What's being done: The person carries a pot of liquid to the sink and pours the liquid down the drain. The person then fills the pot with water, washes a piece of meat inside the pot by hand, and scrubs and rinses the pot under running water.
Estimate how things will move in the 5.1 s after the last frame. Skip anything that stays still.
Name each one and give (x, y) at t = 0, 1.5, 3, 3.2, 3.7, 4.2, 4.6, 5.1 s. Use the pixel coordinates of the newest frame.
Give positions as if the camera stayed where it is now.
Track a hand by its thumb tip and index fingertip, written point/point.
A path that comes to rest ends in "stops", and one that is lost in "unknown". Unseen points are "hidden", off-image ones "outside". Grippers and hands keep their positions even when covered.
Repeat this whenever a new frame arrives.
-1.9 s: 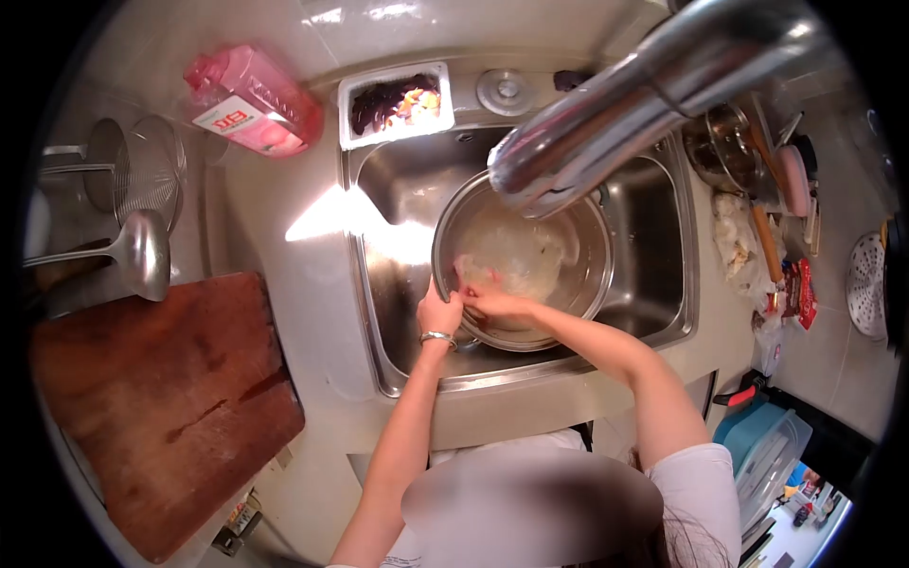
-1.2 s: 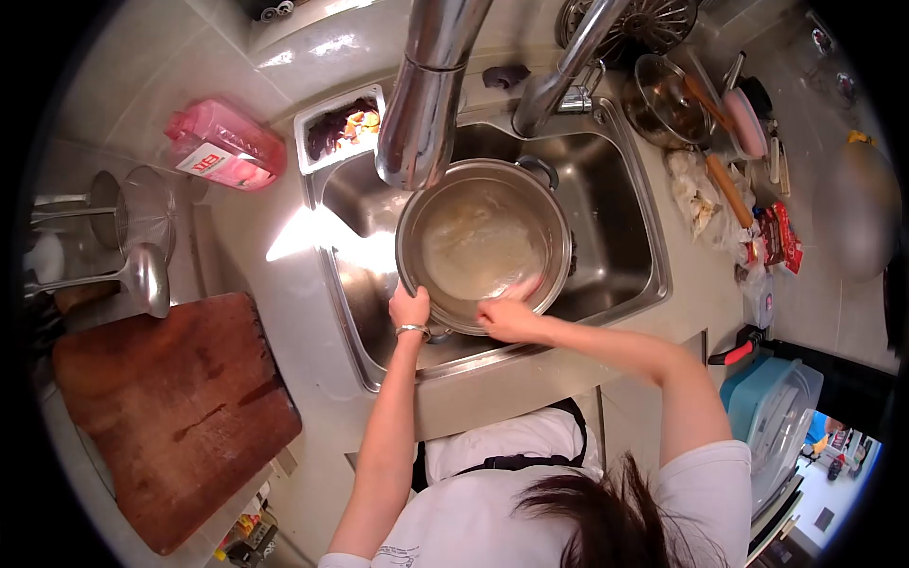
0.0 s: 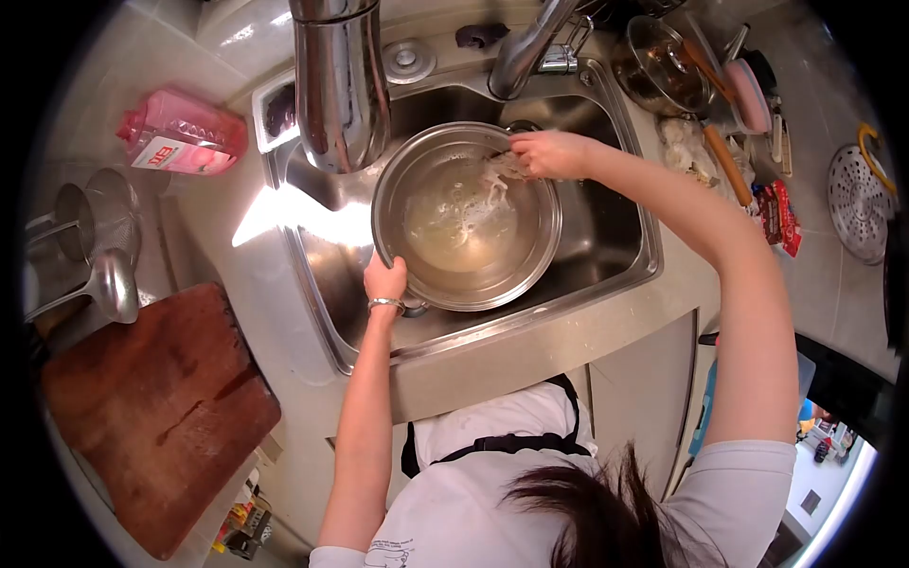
large stainless steel pot: (466, 217) (471, 220) (466, 219) (468, 218) (469, 220) (424, 224) (451, 219) (468, 226)
pink and white dishcloth: (503, 168) (492, 284) (423, 183) (423, 229) (604, 179) (570, 193) stops
left hand: (397, 258)/(389, 243) (397, 247)/(393, 249) (386, 241)/(390, 258) (392, 242)/(392, 257) (406, 271)/(403, 262) (359, 283)/(353, 272) (381, 254)/(386, 254) (431, 259)/(429, 255)
right hand: (537, 173)/(538, 172) (457, 308)/(460, 301) (395, 197)/(399, 198) (420, 222)/(421, 223) (600, 191)/(608, 186) (521, 210)/(535, 206) (529, 174)/(529, 158) (466, 153)/(456, 118)

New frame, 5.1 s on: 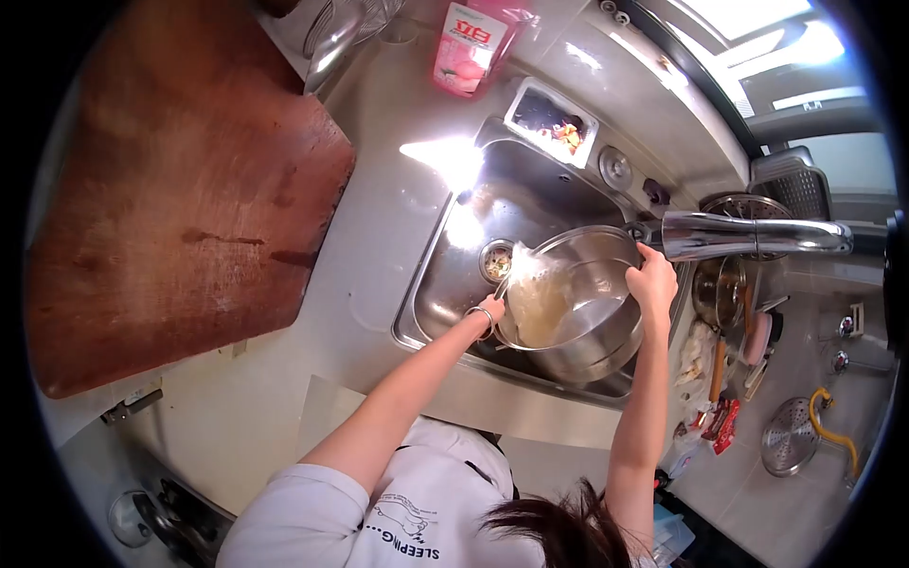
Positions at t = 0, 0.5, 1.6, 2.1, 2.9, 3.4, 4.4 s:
large stainless steel pot: (571, 302) (571, 306) (573, 290) (560, 273) (563, 280) (548, 264) (585, 277)
left hand: (502, 299)/(495, 294) (511, 312)/(508, 325) (507, 310)/(504, 308) (499, 301)/(494, 299) (500, 302)/(496, 301) (484, 250)/(476, 250) (574, 206)/(592, 223)
right hand: (638, 270)/(643, 245) (605, 225)/(611, 222) (653, 306)/(660, 286) (703, 278)/(720, 256) (579, 195)/(572, 219) (578, 210)/(567, 232) (592, 238)/(600, 235)

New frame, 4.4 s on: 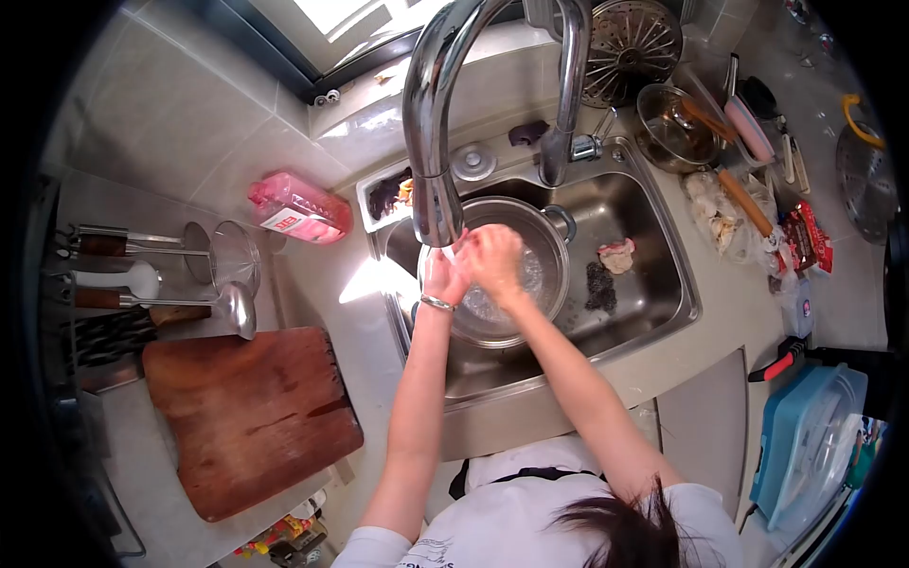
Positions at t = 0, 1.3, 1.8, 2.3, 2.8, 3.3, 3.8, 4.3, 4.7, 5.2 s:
large stainless steel pot: (497, 274) (473, 282) (472, 278) (496, 297) (518, 278) (528, 283) (528, 290) (482, 281) (471, 276) (477, 275)
left hand: (441, 237)/(467, 232) (435, 333)/(403, 294) (435, 329)/(404, 295) (441, 341)/(432, 323) (443, 295)/(439, 314) (464, 302)/(468, 314) (466, 318)/(466, 330) (444, 328)/(415, 288) (445, 327)/(417, 285) (450, 321)/(421, 284)
right hand: (471, 245)/(477, 235) (478, 349)/(474, 350) (496, 310)/(489, 298) (556, 268)/(561, 260) (603, 256)/(611, 257) (598, 256)/(605, 257) (596, 250)/(604, 248) (547, 275)/(550, 243) (513, 265)/(495, 259) (523, 252)/(507, 231)

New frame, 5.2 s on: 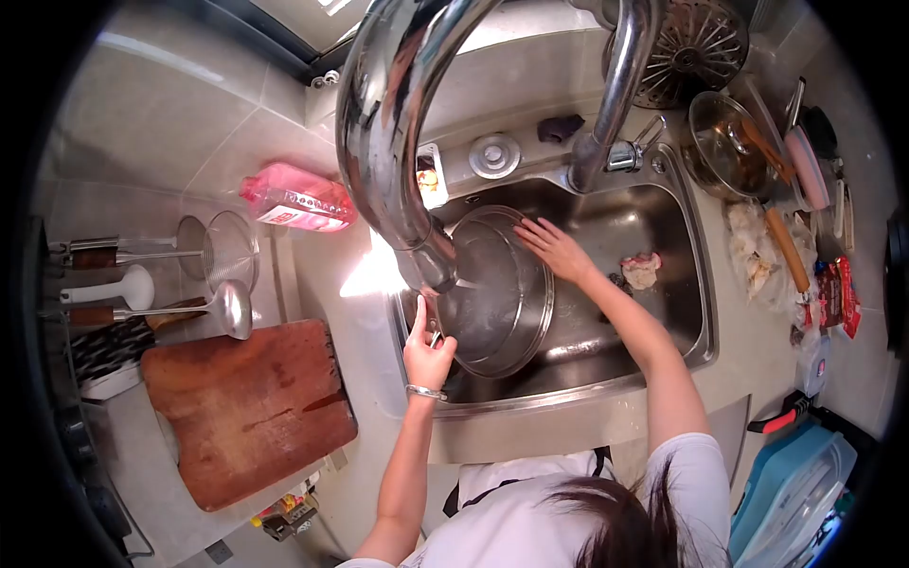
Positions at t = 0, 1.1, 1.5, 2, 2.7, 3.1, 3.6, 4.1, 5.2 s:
large stainless steel pot: (483, 293) (517, 307) (529, 304) (512, 300) (479, 299) (499, 314) (504, 327) (507, 307) (490, 373)
left hand: (448, 341)/(421, 297) (465, 294)/(462, 287) (471, 284)/(468, 270) (431, 333)/(427, 288) (433, 352)/(404, 307) (439, 359)/(417, 316) (454, 365)/(429, 318) (494, 408)/(526, 374) (448, 403)/(496, 401)
right hand: (539, 261)/(525, 236) (583, 272)/(606, 280) (607, 254)/(617, 270) (617, 233)/(616, 231) (474, 358)/(470, 351) (643, 199)/(659, 177) (609, 218)/(614, 207) (586, 258)/(546, 265) (637, 218)/(638, 196)

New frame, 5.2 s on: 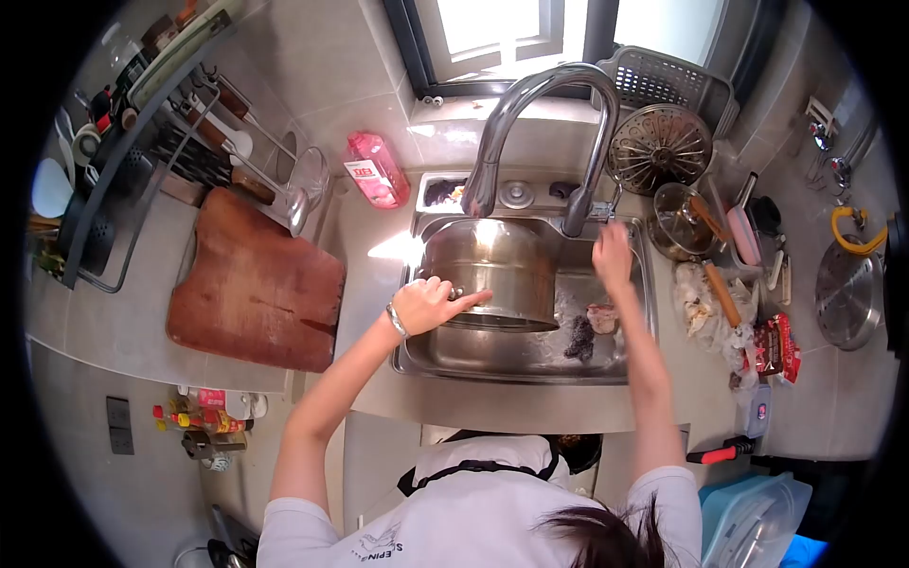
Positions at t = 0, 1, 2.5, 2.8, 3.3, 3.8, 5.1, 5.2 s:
large stainless steel pot: (490, 274) (494, 277) (536, 327) (537, 302) (562, 288) (590, 337) (614, 345) (614, 338)
chrome faucet lever: (615, 199) (625, 205) (599, 268) hidden hidden hidden hidden hidden
left hand: (452, 298)/(490, 291) (458, 301)/(494, 297) (440, 394)/(477, 400) (421, 376)/(442, 382) (432, 396)/(464, 409) (510, 451)/(553, 459) (511, 400)/(520, 379) (515, 410)/(536, 398)
right hand: (600, 241)/(604, 228) (624, 219)/(626, 189) (624, 326)/(617, 324) (663, 309)/(647, 309) (687, 276)/(672, 258) (672, 271)/(660, 260) (744, 277)/(721, 286) (737, 281)/(719, 290)

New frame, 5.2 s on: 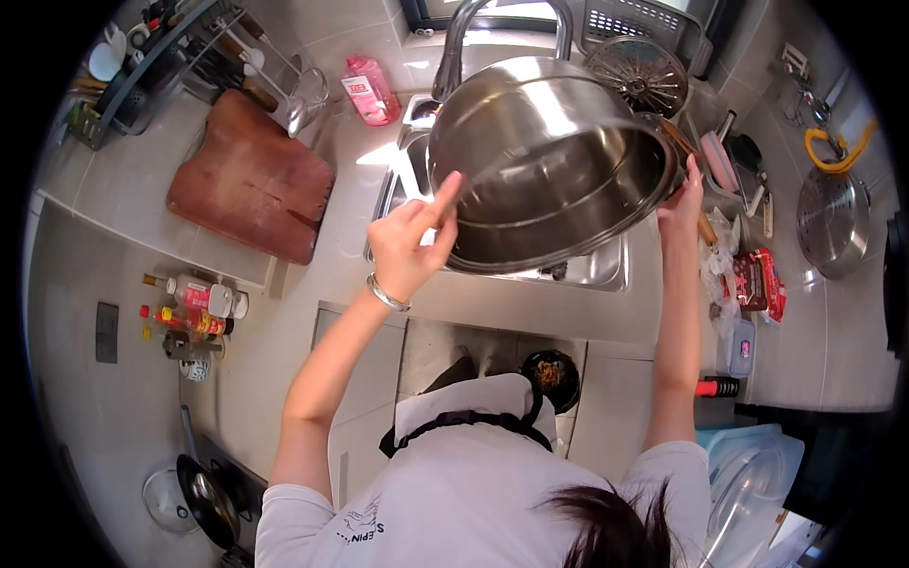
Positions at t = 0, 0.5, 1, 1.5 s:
large stainless steel pot: (548, 165) (515, 129) (491, 156) (259, 427)
left hand: (446, 211)/(456, 177) (421, 236)/(454, 215) (406, 278)/(411, 271) (230, 468)/(213, 446)
right hand: (690, 154)/(670, 161) (640, 149)/(626, 142) (579, 118)/(560, 116) (177, 328)/(194, 307)

